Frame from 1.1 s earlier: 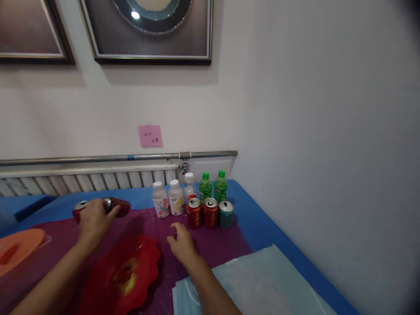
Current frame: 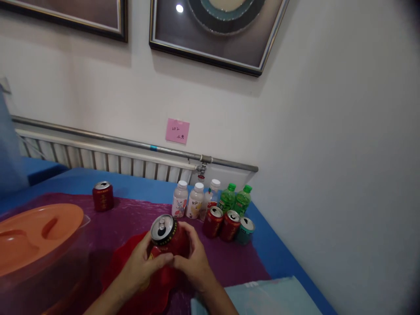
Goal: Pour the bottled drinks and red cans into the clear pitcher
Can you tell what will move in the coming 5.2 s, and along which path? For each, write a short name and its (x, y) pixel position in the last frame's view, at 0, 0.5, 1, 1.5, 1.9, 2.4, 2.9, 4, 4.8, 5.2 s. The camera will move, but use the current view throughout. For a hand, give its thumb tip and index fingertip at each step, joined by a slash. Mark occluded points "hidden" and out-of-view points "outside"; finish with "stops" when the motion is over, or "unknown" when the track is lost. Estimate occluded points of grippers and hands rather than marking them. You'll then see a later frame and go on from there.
red can with black rim band: (169, 238) (164, 245) (166, 252) (167, 258) (167, 260) (162, 245) (173, 240) (181, 235) (181, 238) (177, 241)
left hand: (170, 250)/(166, 230) (167, 257)/(164, 226) (169, 268)/(168, 232) (168, 276)/(172, 238) (166, 277)/(172, 241) (163, 256)/(165, 230) (162, 252)/(166, 228) (163, 241)/(166, 229) (162, 240)/(165, 230) (162, 241)/(164, 233)
right hand: (168, 261)/(178, 225) (185, 240)/(186, 224) (186, 237)/(181, 237) (189, 237)/(185, 244) (190, 239)/(185, 246) (176, 245)/(180, 218) (180, 239)/(182, 218) (183, 249)/(184, 226) (181, 256)/(182, 230) (175, 262)/(175, 237)

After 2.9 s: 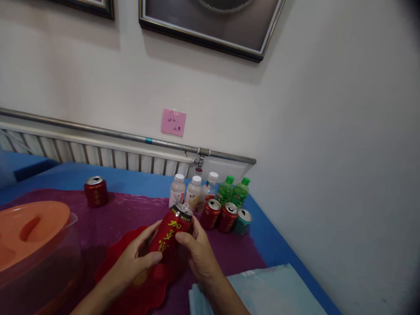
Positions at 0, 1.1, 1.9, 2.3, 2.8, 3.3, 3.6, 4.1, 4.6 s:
left hand: (159, 248)/(162, 222) (159, 237)/(162, 224) (158, 235)/(162, 224) (158, 236)/(160, 227) (155, 237)/(160, 228) (154, 233)/(163, 224) (154, 233)/(162, 227) (155, 231)/(164, 228) (156, 231)/(166, 228)
right hand: (176, 235)/(179, 213) (181, 244)/(181, 220) (178, 251)/(179, 225) (172, 257)/(172, 231) (175, 255)/(174, 230) (166, 261)/(174, 228) (161, 264)/(171, 229) (157, 262)/(168, 223) (153, 268)/(164, 230)

